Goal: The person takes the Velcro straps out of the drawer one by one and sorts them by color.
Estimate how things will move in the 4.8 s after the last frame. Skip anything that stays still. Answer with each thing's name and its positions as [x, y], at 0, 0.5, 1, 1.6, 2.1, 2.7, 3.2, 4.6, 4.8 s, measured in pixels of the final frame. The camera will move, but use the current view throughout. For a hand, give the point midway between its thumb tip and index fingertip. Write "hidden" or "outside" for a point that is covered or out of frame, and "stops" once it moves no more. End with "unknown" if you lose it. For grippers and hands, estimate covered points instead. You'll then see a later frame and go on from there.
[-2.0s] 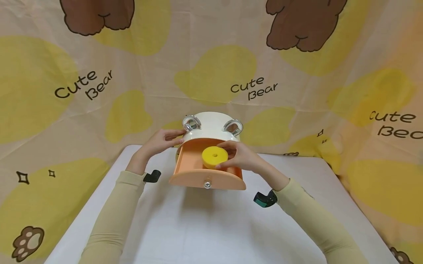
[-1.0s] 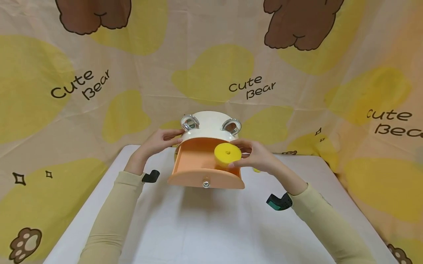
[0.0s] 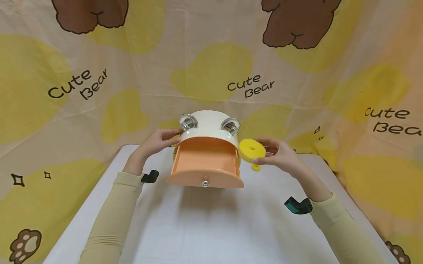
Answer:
large yellow Velcro roll: [252, 150] [261, 153] [267, 155] [274, 159] [277, 162] [281, 164] [283, 166] [277, 166] [275, 166]
right hand: [251, 151] [260, 153] [265, 156] [274, 159] [277, 162] [282, 165] [282, 166] [277, 166] [276, 167]

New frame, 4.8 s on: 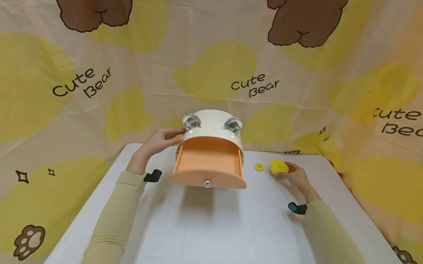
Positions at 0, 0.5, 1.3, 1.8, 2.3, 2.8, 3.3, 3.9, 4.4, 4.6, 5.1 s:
right hand: [280, 167] [278, 166] [274, 166] [273, 167] [273, 168] [273, 168] [278, 167] [283, 167] [279, 169] [277, 170] [272, 175]

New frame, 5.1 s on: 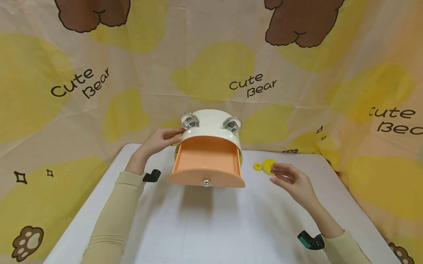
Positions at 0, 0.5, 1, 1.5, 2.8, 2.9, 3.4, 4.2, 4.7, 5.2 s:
orange drawer: [207, 165] [207, 165] [207, 165] [207, 165] [207, 159] [208, 157] [207, 153] [208, 148] stops
right hand: [271, 173] [261, 179] [246, 185] [223, 192] [205, 177] [205, 175] [206, 167] [205, 155] stops

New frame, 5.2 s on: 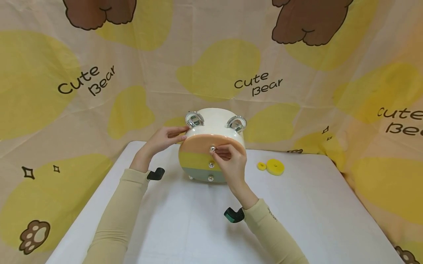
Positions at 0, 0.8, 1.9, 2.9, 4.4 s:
yellow drawer: [209, 162] [209, 162] [211, 163] [211, 166] [211, 178]
right hand: [211, 152] [212, 165] [209, 167] [209, 173] [209, 192]

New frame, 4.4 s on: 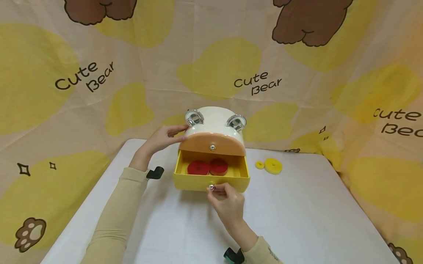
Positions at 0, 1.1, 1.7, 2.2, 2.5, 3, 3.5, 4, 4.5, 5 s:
right hand: [209, 190] [206, 198] [206, 198] [212, 199] [219, 198] [234, 183] [228, 170] [217, 166] [213, 163] [209, 165]

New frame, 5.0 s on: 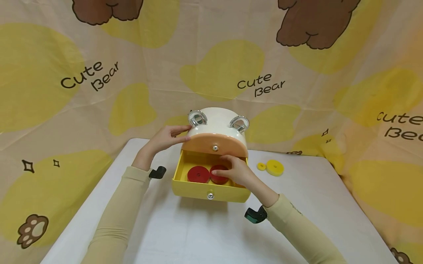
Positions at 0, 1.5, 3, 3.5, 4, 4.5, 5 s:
red Velcro roll: [219, 174] [214, 175] [221, 171] [229, 170] [241, 166] [253, 164] [262, 166]
right hand: [212, 166] [211, 174] [218, 171] [226, 169] [238, 166] [251, 164] [260, 165]

